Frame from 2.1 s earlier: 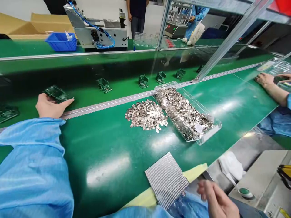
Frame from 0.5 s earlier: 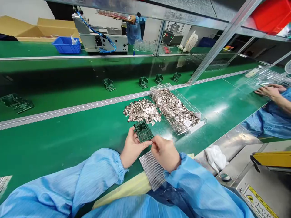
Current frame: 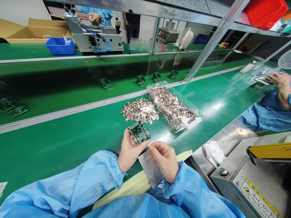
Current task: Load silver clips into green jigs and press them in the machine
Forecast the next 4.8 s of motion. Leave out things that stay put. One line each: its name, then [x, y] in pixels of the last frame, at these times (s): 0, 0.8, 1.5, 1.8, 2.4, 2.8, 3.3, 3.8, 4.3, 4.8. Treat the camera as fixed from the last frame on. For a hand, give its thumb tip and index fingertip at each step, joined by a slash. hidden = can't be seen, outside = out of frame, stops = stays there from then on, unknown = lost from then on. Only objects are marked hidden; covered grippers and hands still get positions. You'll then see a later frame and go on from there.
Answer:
green plastic jig: [140, 133] [151, 147] [150, 152] [156, 163] [178, 153] stops
left hand: [149, 141]/[138, 132] [151, 152]/[150, 139] [150, 153]/[150, 143] [153, 166]/[155, 152] [184, 161]/[175, 149] stops
right hand: [149, 145]/[150, 149] [154, 149]/[154, 152] [153, 154]/[158, 155] [160, 165]/[167, 168] [172, 182]/[165, 183] [169, 172]/[165, 185] [168, 177]/[165, 188] [169, 177]/[167, 191] [168, 178]/[168, 191] [164, 177]/[163, 185]

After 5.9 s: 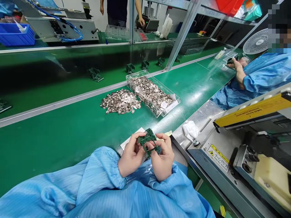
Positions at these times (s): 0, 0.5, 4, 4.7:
green plastic jig: [149, 143] [153, 147] [105, 83] [105, 83]
white cloth: [191, 130] [191, 130] [178, 134] [156, 161]
left hand: [146, 146]/[146, 136] [149, 149]/[149, 139] [126, 125]/[124, 114] [152, 158]/[154, 155]
right hand: [150, 142]/[150, 145] [152, 144]/[153, 147] [179, 132]/[177, 134] [158, 158]/[156, 153]

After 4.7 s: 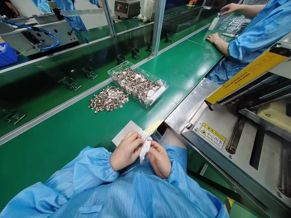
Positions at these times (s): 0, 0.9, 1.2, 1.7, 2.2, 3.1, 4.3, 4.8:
white cloth: [145, 150] [146, 153] [145, 152] [147, 156] [146, 156] [146, 157] [146, 161] [146, 165]
left hand: [143, 147]/[145, 144] [142, 150]/[147, 148] [141, 151]/[147, 148] [144, 157]/[150, 148] [147, 159]/[147, 147] [144, 152]/[149, 150] [146, 156]/[149, 154] [145, 163]/[148, 162]
right hand: [147, 146]/[147, 142] [149, 149]/[147, 146] [144, 154]/[145, 147] [148, 153]/[145, 152] [148, 148]/[144, 149] [148, 146]/[145, 151] [149, 150]/[143, 157] [147, 157]/[139, 167]

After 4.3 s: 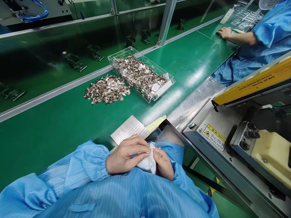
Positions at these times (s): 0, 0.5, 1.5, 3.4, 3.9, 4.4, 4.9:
white cloth: [148, 160] [147, 165] [146, 163] hidden hidden hidden [169, 108]
left hand: [148, 155]/[152, 153] [148, 163]/[151, 162] [145, 160]/[139, 164] [17, 137]/[24, 144] [24, 143]/[24, 145] unknown
right hand: [152, 149]/[144, 155] [150, 157]/[140, 165] [147, 157]/[149, 169] unknown

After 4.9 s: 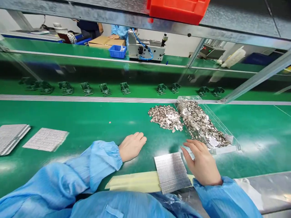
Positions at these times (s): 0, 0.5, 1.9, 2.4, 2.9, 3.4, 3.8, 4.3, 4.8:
green plastic jig: [125, 88] [125, 88] [140, 109] [156, 156] [157, 164] [159, 167] [157, 165] [141, 163] [118, 137]
small silver clip: hidden [161, 124] hidden [160, 155] [159, 155] [161, 158] [159, 156] [141, 155] [119, 140]
left hand: [144, 143]/[143, 144] [131, 126]/[131, 124] [144, 112]/[138, 103] [158, 164]/[158, 144] [156, 167]/[159, 149] [155, 166]/[160, 150] [155, 166]/[157, 150] [139, 160]/[139, 145] [121, 141]/[118, 130]
right hand: [182, 147]/[181, 145] [160, 126]/[161, 127] unknown

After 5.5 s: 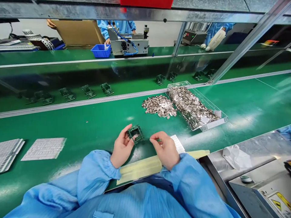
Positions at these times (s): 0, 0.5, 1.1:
green plastic jig: [135, 134] [155, 142] [166, 151]
small silver clip: [135, 137] [153, 135] [165, 143]
left hand: [137, 136]/[132, 125] [153, 144]/[151, 130] [163, 153]/[163, 138]
right hand: [150, 138]/[147, 140] [157, 144]/[156, 146] [167, 152]/[174, 151]

